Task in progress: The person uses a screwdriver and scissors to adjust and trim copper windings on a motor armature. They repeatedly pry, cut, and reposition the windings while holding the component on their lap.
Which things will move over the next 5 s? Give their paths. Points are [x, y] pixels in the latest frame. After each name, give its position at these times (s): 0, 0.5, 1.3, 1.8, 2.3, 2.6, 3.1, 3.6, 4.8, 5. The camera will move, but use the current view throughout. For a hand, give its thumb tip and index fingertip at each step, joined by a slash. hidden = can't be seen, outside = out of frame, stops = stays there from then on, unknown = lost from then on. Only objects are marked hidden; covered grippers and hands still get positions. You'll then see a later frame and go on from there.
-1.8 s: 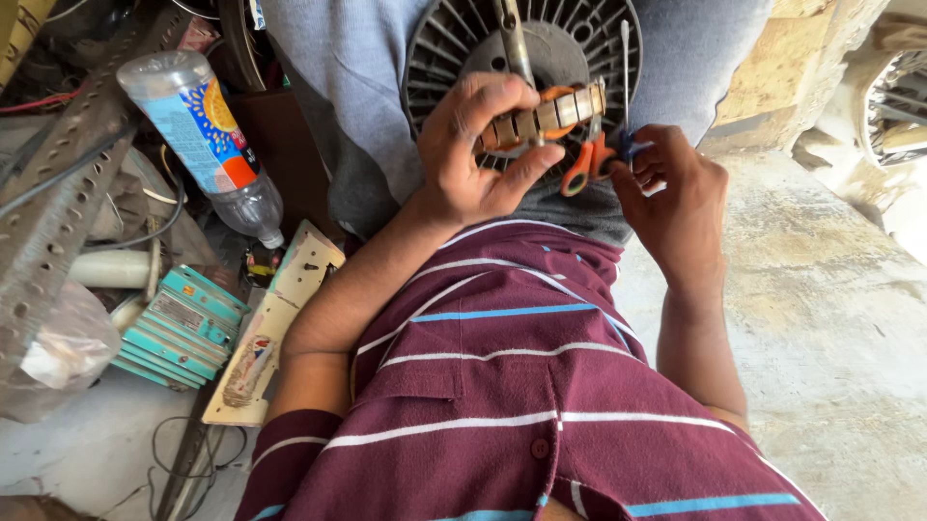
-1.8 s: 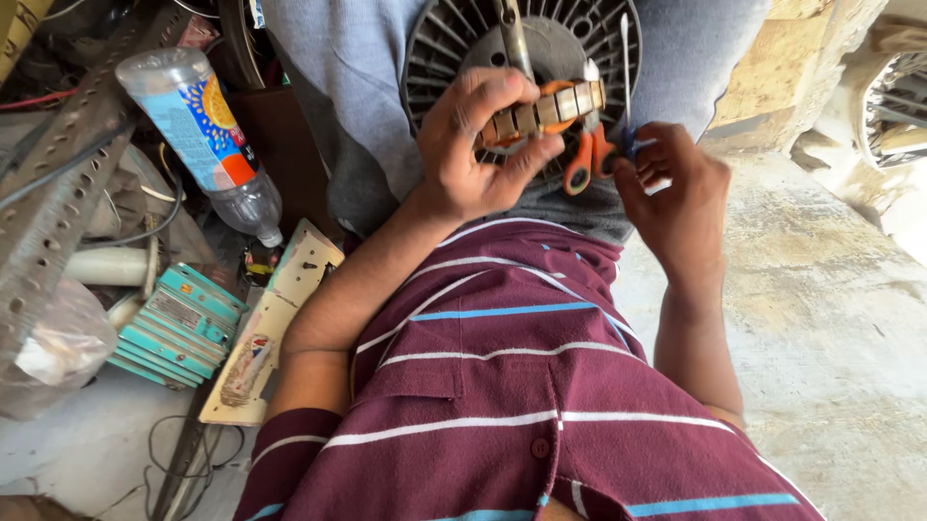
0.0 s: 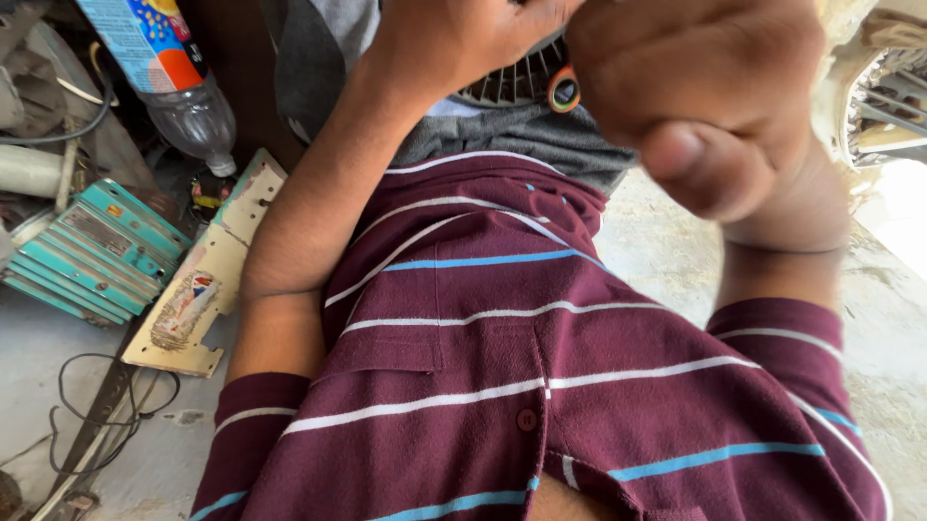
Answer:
motor armature with copper windings: hidden hidden outside outside outside outside outside outside [563, 45] [551, 43]
blue-handled screwdriver: hidden hidden [717, 30] [586, 65] outside [754, 45] [708, 49] [801, 3] [685, 24] [670, 26]

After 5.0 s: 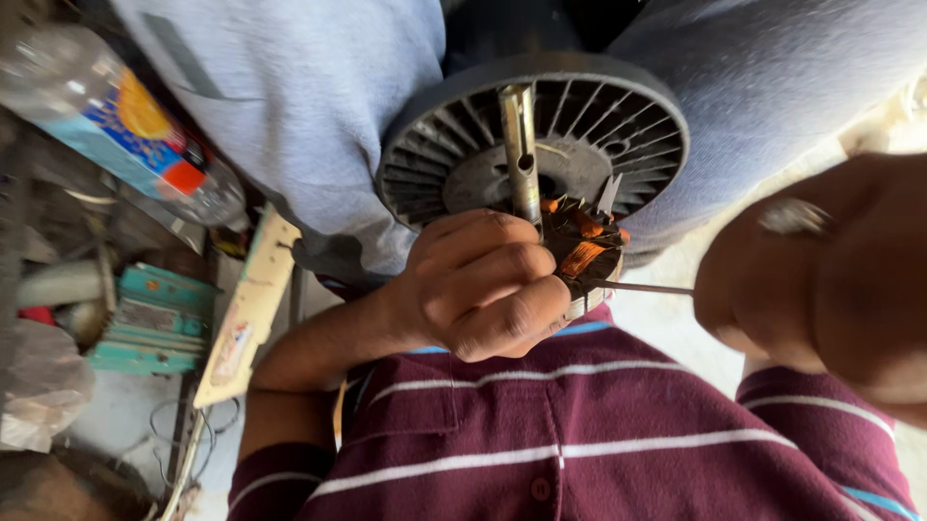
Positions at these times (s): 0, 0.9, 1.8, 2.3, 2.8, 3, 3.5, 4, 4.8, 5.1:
motor armature with copper windings: [562, 258] [550, 244] [509, 221] [515, 214] [523, 225] [524, 226] [522, 225] [529, 232] [573, 276] [607, 331]
blue-handled screwdriver: [702, 292] [552, 320] [662, 345] [692, 363] [691, 271] [678, 261] [671, 271] [672, 282] [878, 333] [851, 349]
left hand: [578, 278]/[561, 293] [580, 282]/[564, 260] [523, 251]/[520, 280] [516, 255]/[523, 287] [521, 276]/[526, 298] [521, 275]/[527, 297] [532, 267]/[531, 288] [536, 270]/[537, 296] [608, 271]/[580, 262] [639, 344]/[591, 323]
right hand: [860, 360]/[863, 320] outside/[674, 500] [711, 428]/[837, 424] [738, 375]/[843, 392] [718, 283]/[786, 324] [718, 278]/[769, 315] [737, 296]/[755, 318] [775, 342]/[755, 351] outside outside/[908, 369]

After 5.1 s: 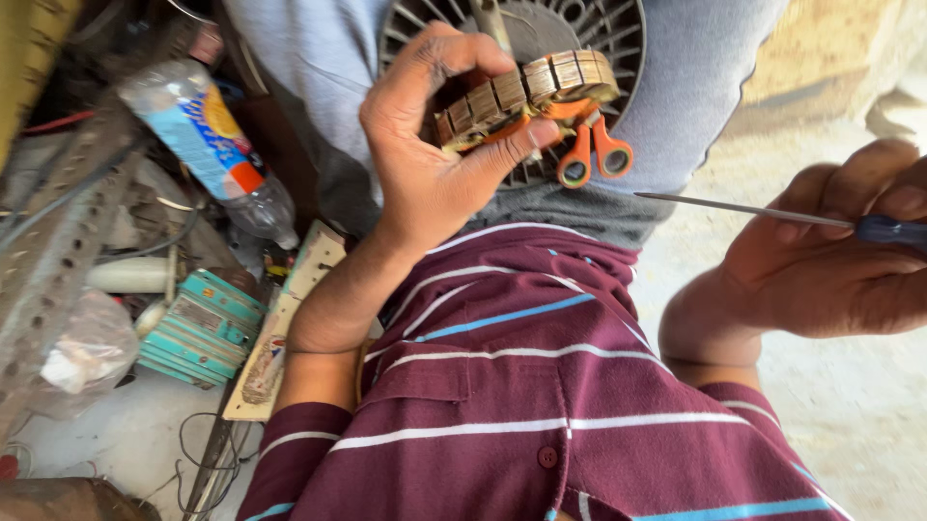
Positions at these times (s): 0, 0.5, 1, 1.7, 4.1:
motor armature with copper windings: [524, 98] [540, 156] [528, 116] [559, 55] [558, 33]
blue-handled screwdriver: [840, 223] [832, 237] [782, 227] [736, 134] [667, 164]
left hand: [559, 123]/[505, 80] [543, 178]/[506, 110] [533, 149]/[511, 93] [563, 86]/[553, 41] [575, 27]/outside
right hand: outside/[899, 220] outside/[919, 248] [767, 249]/[851, 240] [735, 149]/[768, 130] [660, 103]/[666, 139]

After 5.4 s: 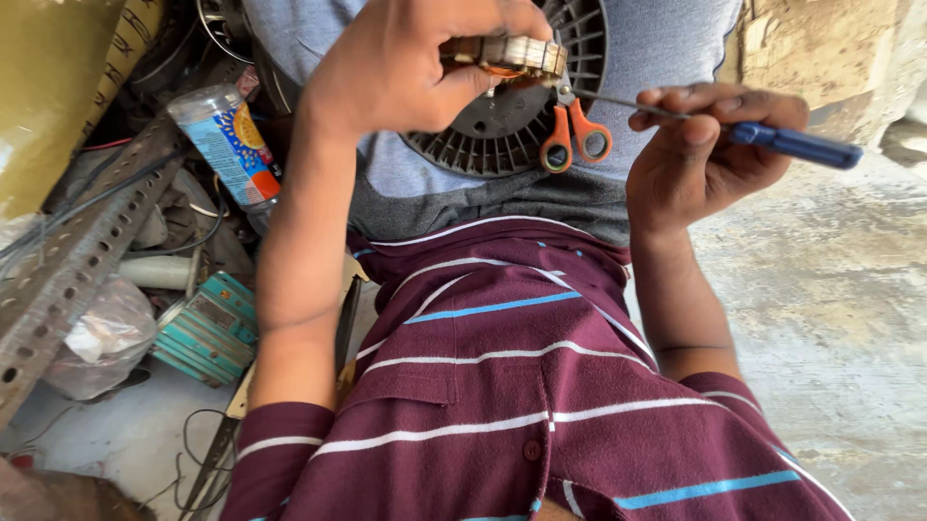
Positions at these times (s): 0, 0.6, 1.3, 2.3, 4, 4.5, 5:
motor armature with copper windings: [504, 58] [514, 95] [503, 81] [499, 87] [489, 98] [468, 77] [470, 75]
blue-handled screwdriver: [713, 126] [738, 58] [617, 187] [585, 149] [687, 83] [662, 177] [653, 158]
left hand: [498, 82]/[532, 38] [516, 127]/[507, 67] [528, 125]/[503, 106] [513, 116]/[477, 92] [485, 53]/[482, 72] [396, 145]/[459, 127] [383, 127]/[454, 131]
right hand: [705, 128]/[733, 109] [747, 67]/[745, 27] [602, 197]/[633, 161] [561, 155]/[597, 125] [699, 85]/[695, 66] [666, 187]/[653, 164] [663, 167]/[638, 155]

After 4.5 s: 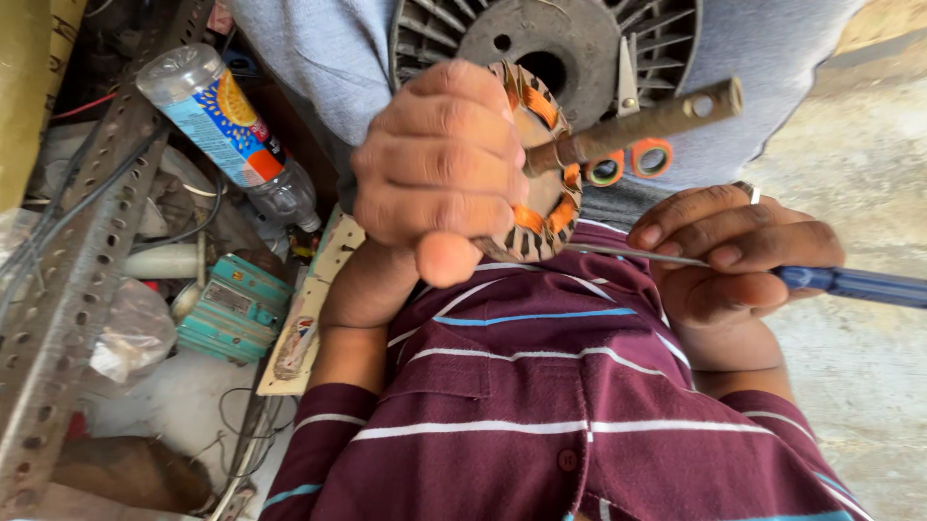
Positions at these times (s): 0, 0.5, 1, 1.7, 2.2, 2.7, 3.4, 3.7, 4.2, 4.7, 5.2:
motor armature with copper windings: [524, 162] [523, 136] [514, 131] [524, 137] [530, 133] [552, 133] [563, 131] [585, 124] [589, 108] [598, 130] [606, 156]
blue-handled screwdriver: [760, 272] [746, 220] [724, 198] [708, 150] [751, 168] [736, 154] [740, 176] [744, 233] [686, 279] [689, 286] [702, 232]
left hand: [430, 296]/[505, 210] [410, 257]/[496, 202] [433, 258]/[501, 191] [464, 252]/[510, 188] [502, 213]/[519, 165] [525, 211]/[532, 165] [532, 204]/[536, 165] [558, 198]/[547, 171] [574, 205]/[563, 162] [587, 209]/[570, 168] [578, 217]/[562, 169]
right hand: [767, 297]/[748, 241] [759, 244]/[723, 202] [729, 220]/[705, 188] [692, 158]/[677, 174] [730, 172]/[707, 173] [715, 166]/[697, 150] [720, 190]/[701, 171] [687, 200]/[706, 195] [641, 231]/[673, 243] [649, 241]/[670, 238] [693, 228]/[675, 210]

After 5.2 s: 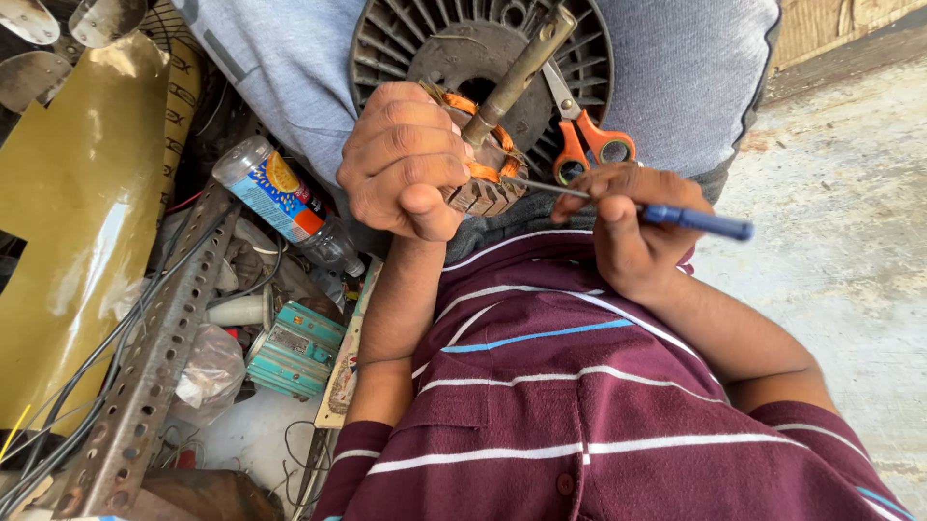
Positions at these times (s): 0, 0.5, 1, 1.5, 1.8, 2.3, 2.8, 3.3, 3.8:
motor armature with copper windings: [469, 151] [471, 147] [468, 151] [453, 148] [443, 144] [437, 145] [437, 142] stops
blue-handled screwdriver: [634, 210] [651, 169] [689, 136] [633, 120] [620, 118] [609, 114] [613, 169] [604, 149] [592, 129]
orange-handled scissors: [571, 114] [571, 114] [571, 114] [571, 114] [571, 114] [571, 114] [571, 114] [568, 121] [598, 102]
left hand: [423, 201]/[459, 169] [389, 183]/[445, 164] [358, 114]/[434, 143] [354, 125]/[430, 155] [353, 123]/[429, 156] [348, 122]/[428, 156] [349, 123]/[429, 153] [343, 128]/[422, 150] [339, 125]/[418, 147]
right hand: [618, 207]/[611, 193] [643, 167]/[625, 163] [678, 146]/[642, 140] [616, 137]/[595, 140] [595, 138]/[584, 134] [563, 125]/[579, 139] [575, 151]/[589, 164] [602, 147]/[586, 162] [596, 112]/[571, 142]

